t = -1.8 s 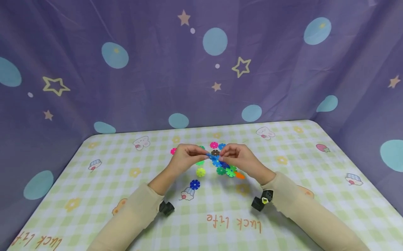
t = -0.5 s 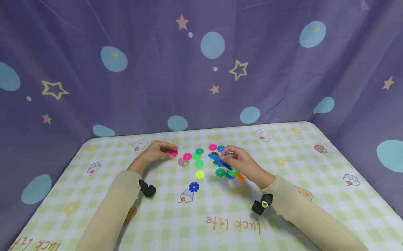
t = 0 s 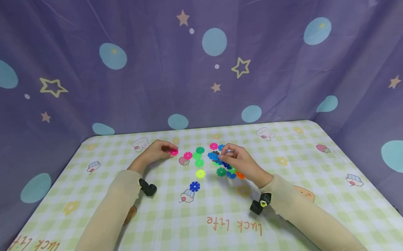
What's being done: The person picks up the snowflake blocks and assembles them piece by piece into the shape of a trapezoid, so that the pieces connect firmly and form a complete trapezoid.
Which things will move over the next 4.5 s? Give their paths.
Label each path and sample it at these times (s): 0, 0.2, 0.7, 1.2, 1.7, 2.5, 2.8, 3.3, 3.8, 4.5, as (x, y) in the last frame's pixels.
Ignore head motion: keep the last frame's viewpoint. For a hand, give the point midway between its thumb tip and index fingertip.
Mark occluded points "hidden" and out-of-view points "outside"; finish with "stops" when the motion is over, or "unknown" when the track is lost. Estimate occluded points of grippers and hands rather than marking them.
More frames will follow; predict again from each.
pink snowflake block: (174, 152) (172, 151) (186, 149) (208, 152) (208, 152) (210, 151) (210, 152) (211, 153) (213, 156) (216, 157)
left hand: (171, 153) (171, 152) (183, 149) (204, 151) (205, 151) (206, 151) (205, 152) (207, 154) (209, 156) (193, 153)

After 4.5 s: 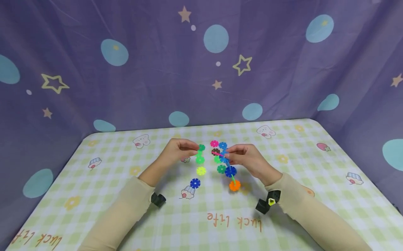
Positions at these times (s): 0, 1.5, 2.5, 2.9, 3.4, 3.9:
dark blue snowflake block: (195, 183) (195, 183) (194, 182) (193, 180) (190, 172) (197, 150)
left hand: (194, 150) (192, 184) (191, 183) (191, 182) (187, 173) (193, 149)

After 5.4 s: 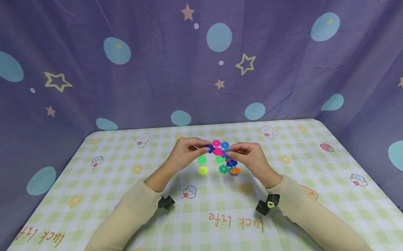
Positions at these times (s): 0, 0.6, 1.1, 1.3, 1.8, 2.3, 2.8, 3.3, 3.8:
multicolored snowflake block chain: (231, 162) (234, 161) (232, 159) (232, 158) (232, 158) (233, 156) (236, 155) stops
pink snowflake block: (219, 152) (222, 150) (222, 152) (222, 152) (222, 152) (222, 153) (226, 153) (230, 149) (230, 148)
dark blue snowflake block: (210, 149) (215, 148) (215, 149) (215, 149) (215, 148) (216, 150) (218, 150) (222, 145) (222, 145)
left hand: (206, 147) (208, 146) (210, 147) (210, 147) (210, 147) (210, 150) (209, 150) (198, 166) (198, 169)

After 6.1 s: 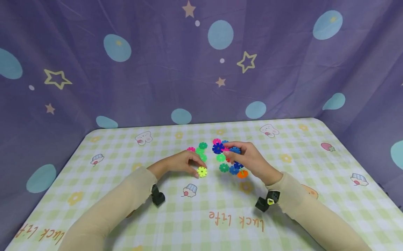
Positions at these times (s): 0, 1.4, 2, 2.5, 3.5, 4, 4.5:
multicolored snowflake block chain: (236, 156) (237, 154) (238, 155) (236, 157) (236, 162) (235, 166) (236, 166)
pink snowflake block: (226, 149) (227, 152) (228, 155) stops
yellow snowflake block: (202, 172) (209, 150) (209, 152) (211, 155) (212, 149) (215, 147) (217, 147)
left hand: (198, 173) (206, 151) (208, 154) (209, 156) (202, 152) (194, 153) (189, 150)

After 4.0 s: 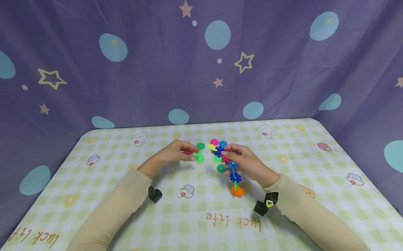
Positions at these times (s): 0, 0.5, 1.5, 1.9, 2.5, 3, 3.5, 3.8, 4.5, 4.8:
multicolored snowflake block chain: (232, 167) (234, 166) (233, 168) (234, 168) (235, 167) (236, 167) (236, 166) (236, 166) (237, 168) (241, 168)
pink snowflake block: (225, 158) (227, 158) (226, 160) (227, 159) (229, 160) (229, 161) (230, 160) (230, 161) (229, 163) (234, 162)
dark blue snowflake block: (219, 151) (220, 152) (219, 153) (220, 152) (222, 153) (223, 155) (223, 155) (223, 156) (224, 156) (228, 156)
yellow snowflake block: (212, 147) (214, 148) (213, 149) (214, 150) (215, 149) (215, 151) (216, 151) (216, 151) (219, 150) (222, 149)
pink snowflake block: (188, 152) (188, 152) (186, 152) (185, 150) (202, 143) (205, 145) (207, 147) (208, 147) (212, 145) (215, 146)
left hand: (192, 154) (186, 150) (183, 151) (183, 151) (198, 142) (202, 144) (205, 145) (206, 145) (203, 140) (196, 149)

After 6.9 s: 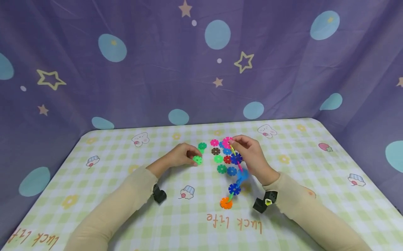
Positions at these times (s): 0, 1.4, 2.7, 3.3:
multicolored snowflake block chain: (242, 174) (236, 183) (208, 183) (207, 187)
pink snowflake block: (241, 167) (235, 177) (214, 180) (211, 185)
dark blue snowflake block: (237, 158) (232, 169) (217, 174) hidden
yellow snowflake block: (232, 150) (230, 160) (222, 168) hidden
pink snowflake block: (228, 143) (228, 151) (226, 160) (227, 169)
light green snowflake block: (198, 160) (216, 162) (216, 165) (217, 173)
left hand: (196, 161) (213, 163) (215, 166) (218, 175)
right hand: (226, 142) (226, 151) (222, 161) (223, 173)

